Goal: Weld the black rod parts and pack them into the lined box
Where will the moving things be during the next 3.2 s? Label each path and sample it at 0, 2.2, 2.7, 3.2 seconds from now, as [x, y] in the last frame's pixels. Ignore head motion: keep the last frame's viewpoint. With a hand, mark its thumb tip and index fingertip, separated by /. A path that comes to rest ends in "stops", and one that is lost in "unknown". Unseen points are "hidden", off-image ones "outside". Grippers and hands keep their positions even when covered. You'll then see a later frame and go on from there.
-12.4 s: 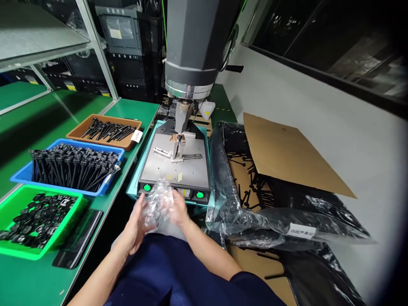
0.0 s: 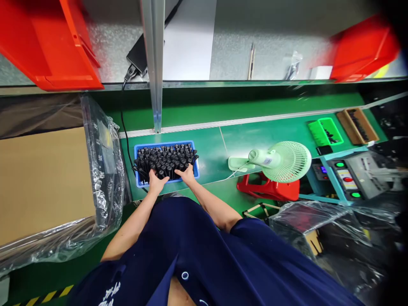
large bundle of black rods: [170, 167] outside outside [6, 202]
left hand: [167, 177]/[155, 167] [34, 205]/[30, 191] outside [27, 201]/[24, 194]
right hand: [175, 170]/[180, 163] outside outside [34, 197]/[39, 193]

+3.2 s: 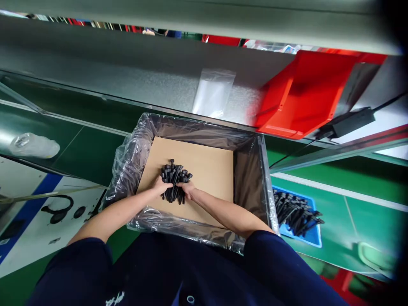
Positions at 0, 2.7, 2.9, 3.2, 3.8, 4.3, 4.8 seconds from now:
large bundle of black rods: [175, 182] [184, 172] stops
right hand: [176, 184]/[178, 182] [155, 141]/[156, 141] [160, 140]/[160, 140] [156, 150]/[155, 151] [162, 141]/[164, 139] [157, 145]/[157, 145] [154, 145]/[158, 143]

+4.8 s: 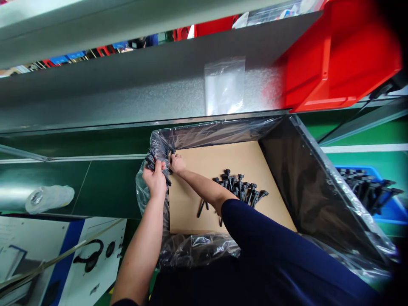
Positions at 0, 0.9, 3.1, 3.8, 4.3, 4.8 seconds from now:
black rod with knob end: hidden hidden [181, 161] [174, 159] [175, 166] [182, 161]
right hand: [169, 162]/[172, 158] [172, 156]/[174, 158] [181, 161]/[179, 161] [175, 165]/[172, 164] [177, 159]/[174, 159] [181, 163]/[181, 164]

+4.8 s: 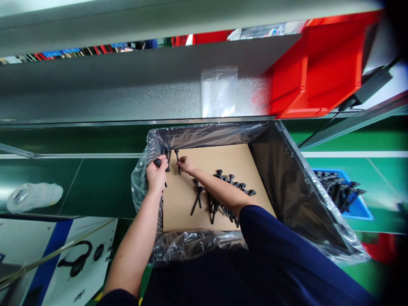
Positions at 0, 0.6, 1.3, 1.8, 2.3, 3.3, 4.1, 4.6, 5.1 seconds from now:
black rod with knob end: [178, 161] [173, 157] [169, 156] [169, 157] stops
black rod with knob end: hidden hidden hidden hidden [170, 175] [178, 162] [174, 160] stops
right hand: [176, 163]/[176, 164] [170, 158]/[173, 156] [166, 163]/[169, 151] [170, 157]/[171, 154] [165, 173]/[166, 176] [177, 160]/[175, 161] [178, 159]/[176, 157] unknown

